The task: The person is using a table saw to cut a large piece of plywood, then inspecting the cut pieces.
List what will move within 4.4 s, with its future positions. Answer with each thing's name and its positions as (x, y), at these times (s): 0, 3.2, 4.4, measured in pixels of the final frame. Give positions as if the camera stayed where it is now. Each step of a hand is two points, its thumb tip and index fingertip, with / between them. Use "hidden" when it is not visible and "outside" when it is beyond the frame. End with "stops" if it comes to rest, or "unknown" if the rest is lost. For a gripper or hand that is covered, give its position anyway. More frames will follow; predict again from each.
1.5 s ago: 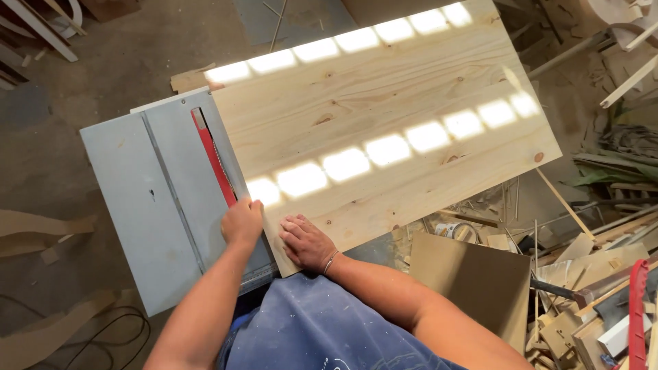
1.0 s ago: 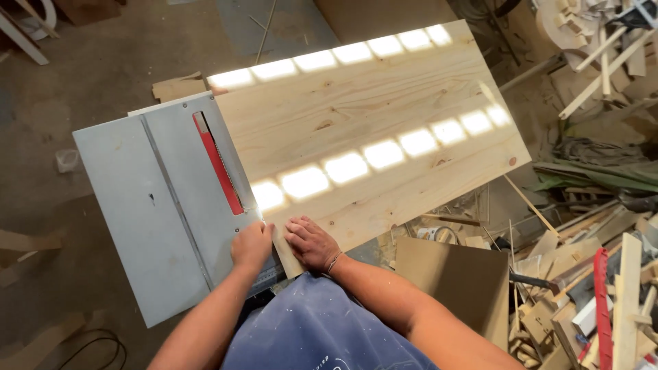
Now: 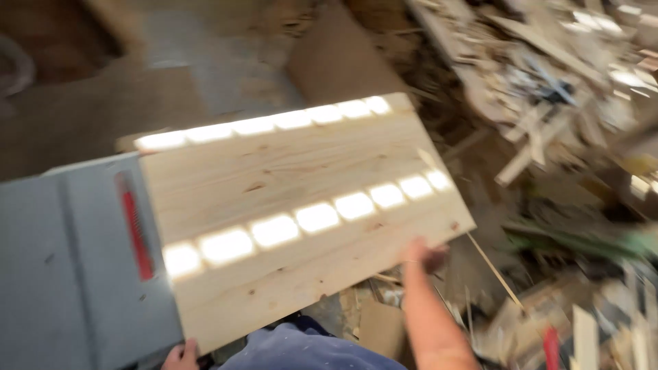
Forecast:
large pine wood panel: (303, 206) (230, 214) (202, 247)
left hand: (192, 337)/(193, 348) outside outside
right hand: (425, 239)/(440, 247) (275, 286)/(286, 289) (185, 345)/(200, 328)

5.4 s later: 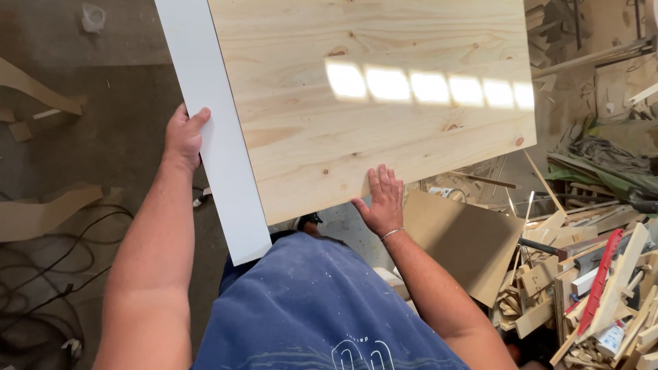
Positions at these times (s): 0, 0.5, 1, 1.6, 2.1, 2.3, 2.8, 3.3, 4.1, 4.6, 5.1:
large pine wood panel: (380, 82) (379, 88) (380, 89) (383, 91) (384, 91) (384, 92) (383, 93) (384, 96) (385, 93) (386, 85) (386, 87)

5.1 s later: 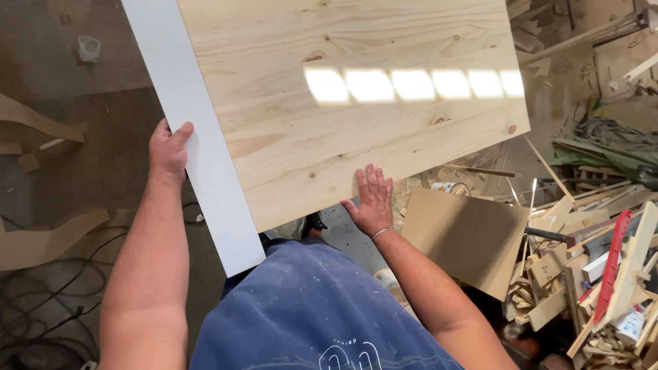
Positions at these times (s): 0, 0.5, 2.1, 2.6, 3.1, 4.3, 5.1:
large pine wood panel: (365, 87) (370, 83) (335, 85) (338, 90) (364, 99) (351, 71) (348, 69)
long white board strip: (192, 118) (112, 135) hidden hidden outside hidden hidden
left hand: (193, 123)/(185, 117) (131, 169)/(130, 173) unknown

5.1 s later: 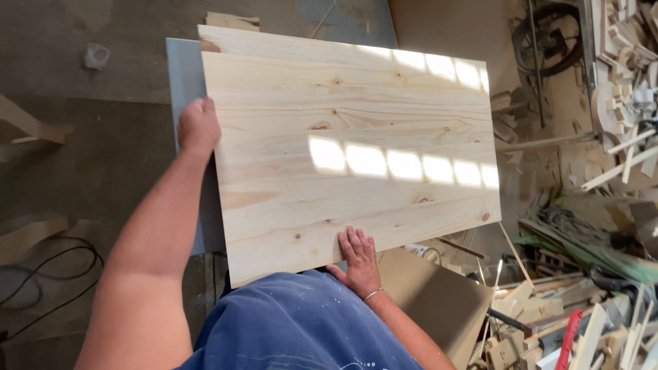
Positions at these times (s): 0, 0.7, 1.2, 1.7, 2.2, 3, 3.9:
large pine wood panel: (358, 152) (387, 176) (389, 181) (379, 172) (362, 158) (335, 153) (399, 155)
left hand: (212, 101)/(213, 110) (237, 302)/(233, 304) (250, 302)/(242, 305) (278, 236)/(258, 200) (351, 229)/(353, 187) (205, 182)/(209, 189) (220, 268)/(216, 272)
right hand: (326, 268)/(340, 235) (348, 280)/(355, 251) (395, 292)/(403, 301) (386, 312)/(384, 311) (387, 299)/(385, 296) (481, 196)/(503, 190) (508, 186)/(500, 193)

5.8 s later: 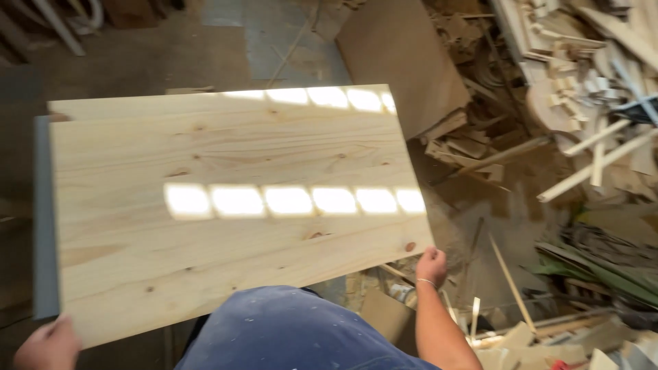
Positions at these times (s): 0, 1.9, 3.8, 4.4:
large pine wood panel: (239, 200) (267, 253) outside (302, 253)
left hand: (68, 314)/(71, 329) (41, 279)/(31, 293) outside (182, 368)/(218, 346)
right hand: (432, 247)/(432, 254) (396, 297)/(371, 278) outside (361, 142)/(394, 148)

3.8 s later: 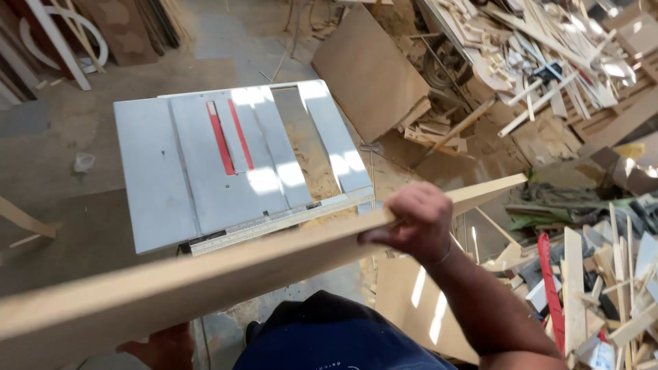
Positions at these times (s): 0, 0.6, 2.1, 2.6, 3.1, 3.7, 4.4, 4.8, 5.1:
large pine wood panel: (267, 262) (347, 167) (366, 184) (362, 197) (373, 192) (364, 189) (364, 191) (370, 190) (374, 187)
left hand: (120, 344)/(148, 297) (260, 286)/(280, 275) (265, 279)/(272, 302) (266, 268)/(272, 297) (284, 241)/(270, 217) (265, 223)/(250, 182) (261, 217)/(247, 183) (265, 213)/(250, 184) (271, 208)/(255, 179)
right hand: (359, 237)/(390, 217) (380, 73)/(401, 77) (370, 164)/(370, 150) (443, 226)/(463, 231) (441, 223)/(466, 230) (431, 198)/(444, 193) (428, 192)/(441, 186) (431, 198)/(440, 193) (467, 221)/(485, 232)

